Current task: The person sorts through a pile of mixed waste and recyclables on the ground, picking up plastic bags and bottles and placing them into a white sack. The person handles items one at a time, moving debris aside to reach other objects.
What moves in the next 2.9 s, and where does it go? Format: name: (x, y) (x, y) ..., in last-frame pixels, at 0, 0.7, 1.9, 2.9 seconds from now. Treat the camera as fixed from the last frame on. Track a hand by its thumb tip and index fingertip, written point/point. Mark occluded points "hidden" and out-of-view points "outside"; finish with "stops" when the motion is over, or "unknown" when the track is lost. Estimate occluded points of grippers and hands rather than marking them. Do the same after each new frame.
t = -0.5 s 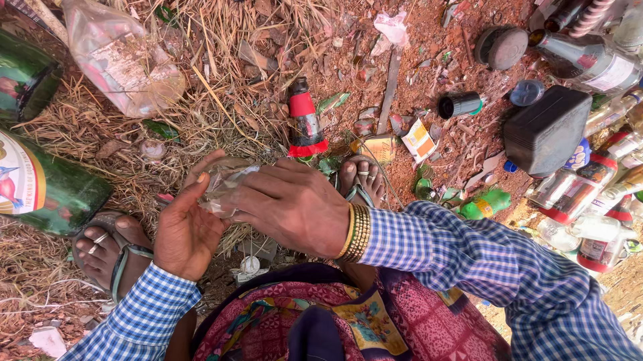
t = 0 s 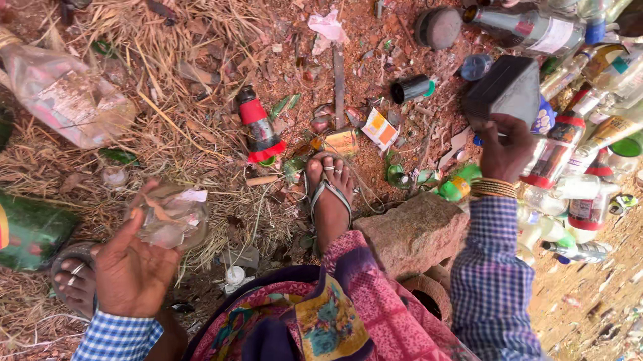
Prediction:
bunch of clear broken glass pieces: (173, 216) (170, 220) (195, 210) (215, 201)
small clear glass shard: hidden (413, 113) hidden (233, 210)
left hand: (136, 213)/(154, 183) (137, 213)/(153, 189) (164, 199)/(179, 174) (191, 192)/(206, 166)
right hand: (488, 116)/(495, 113) (430, 106)/(426, 98) (438, 78)/(447, 74) (233, 216)/(235, 195)

